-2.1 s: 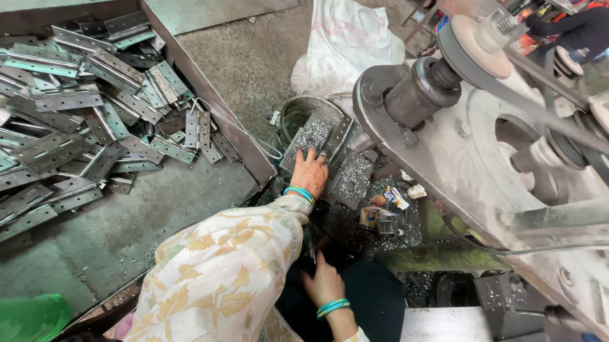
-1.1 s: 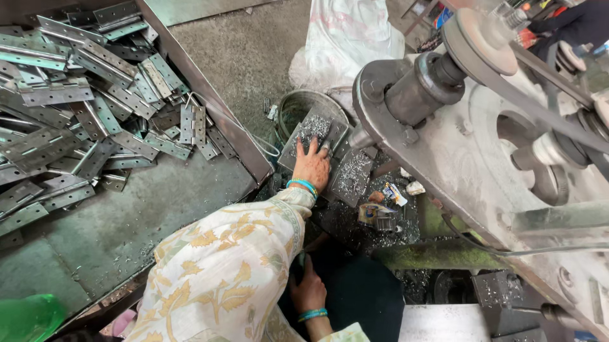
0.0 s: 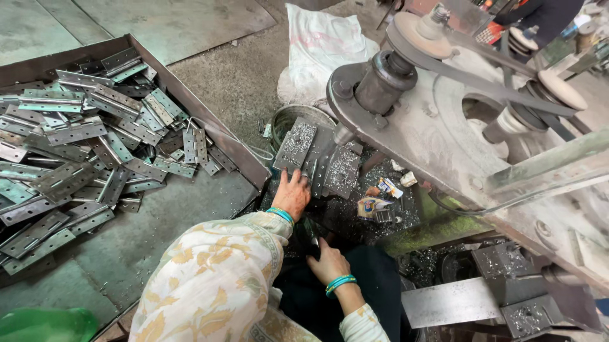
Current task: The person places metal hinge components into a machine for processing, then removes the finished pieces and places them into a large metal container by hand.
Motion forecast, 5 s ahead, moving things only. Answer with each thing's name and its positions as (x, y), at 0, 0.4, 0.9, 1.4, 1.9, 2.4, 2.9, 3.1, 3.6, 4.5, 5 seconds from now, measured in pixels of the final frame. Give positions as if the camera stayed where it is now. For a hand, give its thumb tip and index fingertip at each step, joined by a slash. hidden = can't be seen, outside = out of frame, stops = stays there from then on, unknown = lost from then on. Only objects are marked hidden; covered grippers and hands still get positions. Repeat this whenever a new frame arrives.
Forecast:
steel hinge: (312, 174) (317, 172) (312, 169) (314, 165) (314, 162) (315, 159) (313, 155) (313, 150) (318, 146) (316, 143) (318, 139)
bent metal machine lever with black grip: (310, 234) (310, 230) (310, 230) (311, 230) (305, 236) (305, 241) (310, 230) (303, 240) (307, 234) (300, 256) (304, 232)
left hand: (303, 196)/(305, 186) (308, 179)/(308, 168) (303, 173)/(306, 157) (310, 184)/(309, 179) (308, 181)/(307, 176) (310, 179)/(308, 174) (310, 176)/(309, 171) (310, 170)/(309, 166) (309, 168)/(309, 165) (313, 166)/(312, 162) (289, 153)/(289, 139)
right hand: (308, 257)/(319, 237) (329, 218)/(338, 202) (318, 196)/(320, 182) (309, 259)/(321, 233) (304, 265)/(316, 244) (303, 270)/(314, 250) (309, 258)/(319, 242) (300, 274)/(314, 251) (307, 261)/(318, 242) (293, 275)/(309, 253) (311, 259)/(322, 239)

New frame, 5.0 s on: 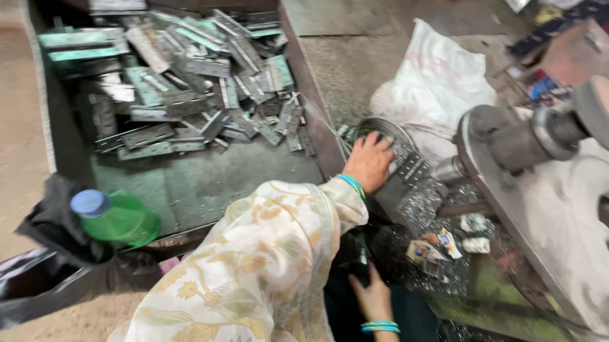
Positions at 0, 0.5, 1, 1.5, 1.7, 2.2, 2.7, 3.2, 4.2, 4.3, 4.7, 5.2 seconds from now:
steel hinge: (213, 126) (215, 118) (255, 168) (320, 144) (399, 161) (403, 203) (398, 184) (399, 178) (430, 181) (445, 181) (451, 193) (451, 193)
bent metal machine lever with black grip: (360, 249) (358, 230) (358, 231) (366, 236) (367, 244) (371, 249) (360, 252) (353, 255) (374, 244) (390, 247) stops
left hand: (382, 167)/(388, 153) (218, 133)/(218, 128) (248, 176)/(246, 170) (301, 150)/(302, 133) (370, 173)/(383, 158) (389, 214)/(388, 202) (383, 201)/(383, 194) (381, 199)/(381, 193) (405, 197)/(415, 179) (414, 196)/(426, 179) (395, 172)/(405, 154) (377, 168)/(388, 157)
right hand: (352, 276)/(369, 262) (361, 268)/(376, 255) (359, 265)/(373, 253) (360, 269)/(375, 254) (358, 270)/(374, 254) (358, 271)/(375, 252) (348, 279)/(366, 261) (339, 280)/(359, 266) (357, 262)/(383, 237) (346, 270)/(371, 239) outside/(323, 327) outside

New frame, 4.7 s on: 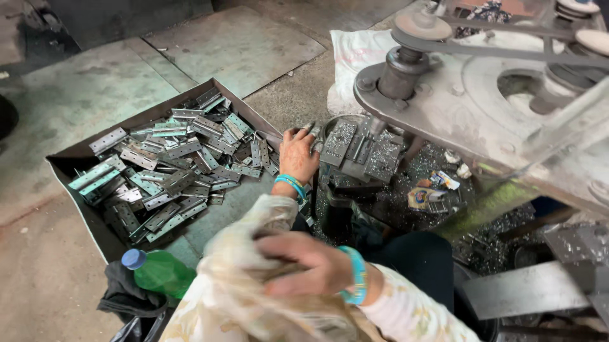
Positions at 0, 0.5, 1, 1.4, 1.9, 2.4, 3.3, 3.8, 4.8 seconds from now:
steel hinge: (362, 144) (362, 144) (362, 144) (342, 139) (341, 141) (336, 136) (338, 135) (341, 153) (355, 156)
bent metal machine lever with black grip: (354, 209) (354, 209) (354, 209) (346, 212) (344, 234) (340, 231) (340, 239) (346, 217) (349, 216)
left hand: (316, 152)/(315, 136) (310, 158)/(314, 145) (337, 176)/(341, 167) (342, 176)/(341, 173) (343, 176)/(342, 171) (342, 168)/(341, 160) (345, 163)/(344, 159) (341, 185)/(339, 183) (346, 163)/(348, 153)
right hand: (278, 291)/(256, 258) outside/(298, 340) (363, 242)/(351, 225) (348, 239)/(360, 218) (343, 264)/(355, 245) (340, 260)/(351, 239) (338, 266)/(350, 247) (349, 241)/(358, 225) (378, 176)/(383, 169)

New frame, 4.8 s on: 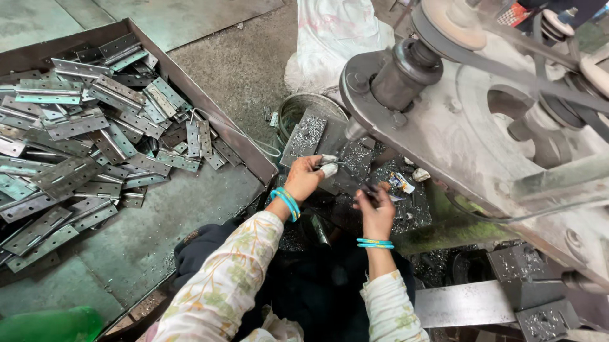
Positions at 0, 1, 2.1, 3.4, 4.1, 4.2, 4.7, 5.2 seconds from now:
steel hinge: (350, 179) (321, 160) (324, 156) (329, 147) (331, 142) (329, 143) (330, 141) (332, 138)
bent metal machine lever with black grip: (320, 233) (308, 246) (313, 230) (313, 240) (313, 238) (311, 232) (310, 250) (303, 219)
left hand: (325, 172)/(329, 159) (315, 183)/(314, 176) (318, 175)/(316, 173) (322, 175)/(319, 168) (323, 170)/(321, 167) (323, 172)/(321, 169) (325, 171)/(323, 169) (230, 146)/(228, 139)
right hand: (358, 190)/(364, 182) (301, 276)/(317, 252) (313, 255)/(323, 237) (309, 270)/(322, 247) (312, 267)/(325, 247) (314, 257)/(324, 235) (304, 276)/(316, 252) (317, 252)/(331, 234)

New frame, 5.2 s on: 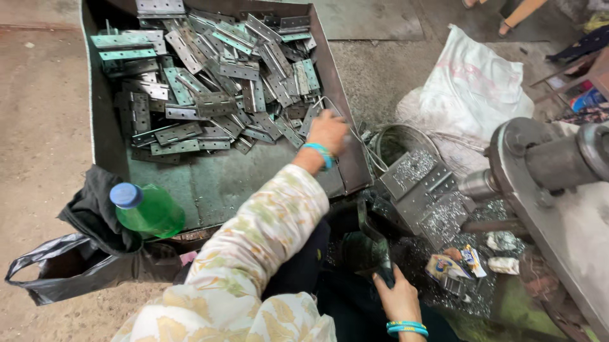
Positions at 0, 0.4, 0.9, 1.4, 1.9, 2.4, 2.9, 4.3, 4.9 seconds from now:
steel hinge: (288, 132) (288, 132) (301, 151) (360, 184) (439, 207) (434, 192) (439, 185) (439, 180) (441, 179)
bent metal machine lever with black grip: (375, 237) (377, 239) (378, 238) (381, 243) (385, 255) (377, 255) stops
left hand: (344, 140)/(345, 133) (280, 135)/(286, 125) (289, 164)/(289, 164) (335, 175)/(335, 167) (405, 208)/(412, 195) (402, 210)/(400, 206) (408, 209)/(406, 205) (415, 200)/(413, 195) (414, 201)/(412, 195)
right hand: (375, 275)/(393, 266) (375, 281)/(397, 269) (376, 278)/(396, 266) (373, 277)/(389, 263) (375, 278)/(394, 263) (363, 282)/(383, 267) (368, 282)/(386, 269) (365, 282)/(384, 268) (363, 283)/(382, 270)

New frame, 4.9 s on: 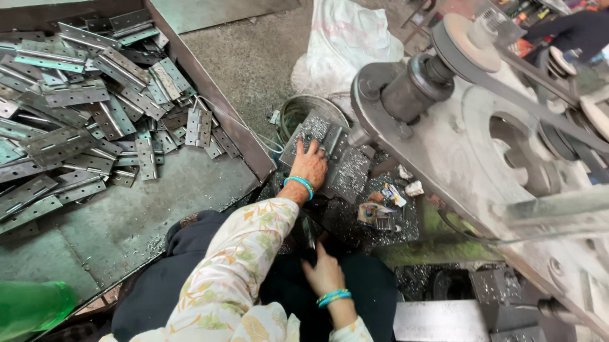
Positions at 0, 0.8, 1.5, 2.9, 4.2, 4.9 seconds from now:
steel hinge: (329, 143) (327, 175) (326, 170) (331, 150) (337, 140) (337, 140)
steel hinge: (146, 156) (146, 156) (146, 156) (146, 156) (146, 156) (166, 160)
bent metal machine lever with black grip: (307, 233) (312, 227) (312, 230) (307, 235) (308, 234) (301, 211)
left hand: (322, 169)/(320, 164) (321, 187)/(322, 177) (315, 182)/(315, 174) (323, 169)/(320, 165) (312, 149)/(310, 140) (173, 176)/(174, 165)
right hand: (304, 262)/(318, 242) (317, 239)/(328, 224) (324, 197)/(326, 183) (301, 265)/(317, 247) (304, 260)/(318, 245) (308, 245)/(325, 228)

